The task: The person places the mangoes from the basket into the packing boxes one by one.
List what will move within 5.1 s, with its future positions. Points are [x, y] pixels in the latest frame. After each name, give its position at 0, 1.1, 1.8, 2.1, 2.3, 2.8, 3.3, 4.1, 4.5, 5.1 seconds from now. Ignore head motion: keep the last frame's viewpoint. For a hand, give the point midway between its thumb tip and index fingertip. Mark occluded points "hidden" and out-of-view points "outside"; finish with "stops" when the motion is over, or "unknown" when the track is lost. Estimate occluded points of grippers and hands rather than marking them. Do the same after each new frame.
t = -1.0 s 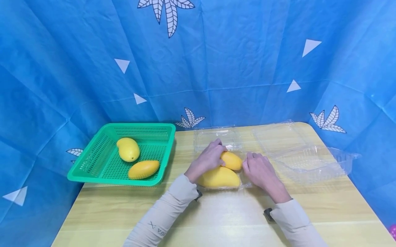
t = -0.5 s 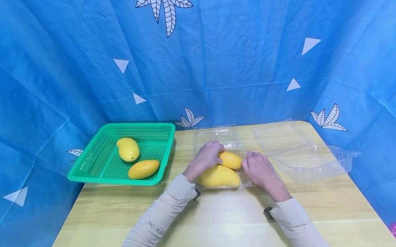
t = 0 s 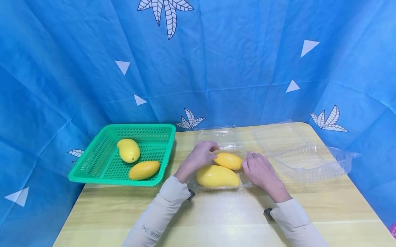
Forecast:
small orange mango: [228, 161] [228, 160] [228, 160] [228, 160] [228, 160] [228, 159] [227, 154] [225, 147] stops
large yellow mango: [218, 177] [218, 177] [218, 177] [218, 177] [218, 177] [218, 174] [217, 169] [215, 160] stops
clear plastic clamshell box: [220, 168] [220, 167] [220, 167] [220, 165] [220, 164] [220, 162] [219, 157] [219, 152] stops
left hand: [216, 153] [191, 141] [193, 139] [194, 136] [194, 134] [193, 132] [192, 132] [193, 139] [192, 142] [194, 151]
right hand: [244, 163] [245, 163] [245, 163] [245, 163] [245, 162] [246, 161] [244, 157] [240, 144] [239, 143] [243, 150]

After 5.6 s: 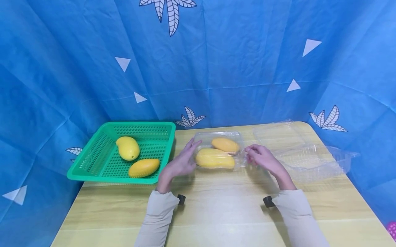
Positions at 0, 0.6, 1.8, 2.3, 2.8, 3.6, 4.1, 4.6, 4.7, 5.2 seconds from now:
left hand: [195, 153] [196, 156] [236, 176] [241, 179] [241, 174] [239, 167] stops

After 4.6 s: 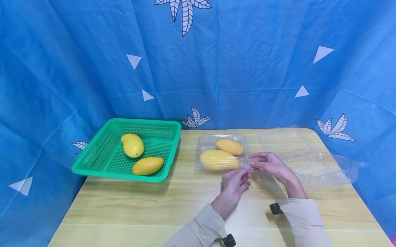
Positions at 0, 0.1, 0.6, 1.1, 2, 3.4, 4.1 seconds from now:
left hand: [246, 169] [246, 169] [245, 169] [246, 169] [245, 168] [228, 170] [200, 149]

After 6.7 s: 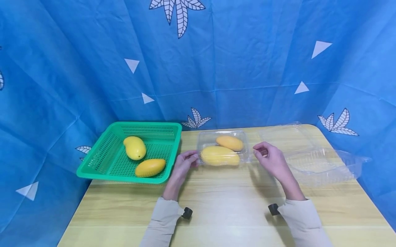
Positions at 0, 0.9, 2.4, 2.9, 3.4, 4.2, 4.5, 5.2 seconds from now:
right hand: [252, 150] [226, 168] [202, 167] [200, 163] [200, 162] [200, 162] [200, 162] [206, 169]

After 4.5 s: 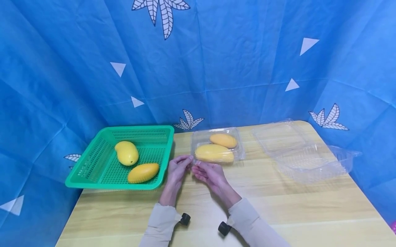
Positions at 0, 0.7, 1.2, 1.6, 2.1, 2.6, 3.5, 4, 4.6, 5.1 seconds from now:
small orange mango: [223, 141] [223, 140] [224, 140] [224, 140] [223, 141] [222, 140] [221, 133] stops
large yellow mango: [214, 154] [214, 153] [214, 153] [214, 153] [213, 153] [212, 152] [212, 145] stops
clear plastic clamshell box: [217, 146] [216, 146] [217, 146] [217, 146] [216, 146] [215, 146] [214, 138] stops
empty clear plastic clamshell box: [303, 152] [303, 152] [303, 152] [303, 152] [303, 152] [303, 152] [303, 152] [303, 152] [303, 157] [304, 161]
left hand: [189, 157] [190, 159] [191, 159] [192, 160] [190, 159] [188, 158] [191, 151] [192, 148] stops
right hand: [194, 164] [200, 171] [213, 173] [229, 163] [245, 144] [272, 135] [320, 135] unknown

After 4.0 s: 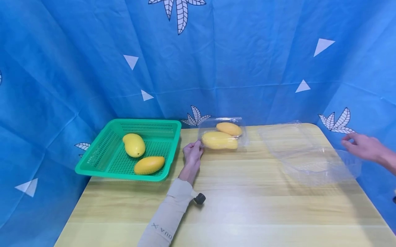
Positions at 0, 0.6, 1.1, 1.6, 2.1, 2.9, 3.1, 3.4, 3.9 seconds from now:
small orange mango: [229, 129] [230, 129] [231, 130] [232, 131] [233, 132] [236, 131] [239, 130] [242, 128] [246, 126]
large yellow mango: [220, 141] [220, 140] [221, 141] [222, 143] [224, 144] [228, 143] [230, 141] [233, 139] [238, 137]
clear plastic clamshell box: [223, 134] [223, 134] [224, 135] [226, 136] [227, 137] [231, 136] [233, 135] [236, 133] [241, 131]
empty clear plastic clamshell box: [310, 156] [311, 159] [311, 163] [311, 165] [312, 168] [315, 176] [317, 179] [319, 184] [315, 189]
left hand: [199, 144] [199, 144] [200, 145] [202, 147] [204, 150] [207, 148] [209, 146] [213, 143] [218, 141]

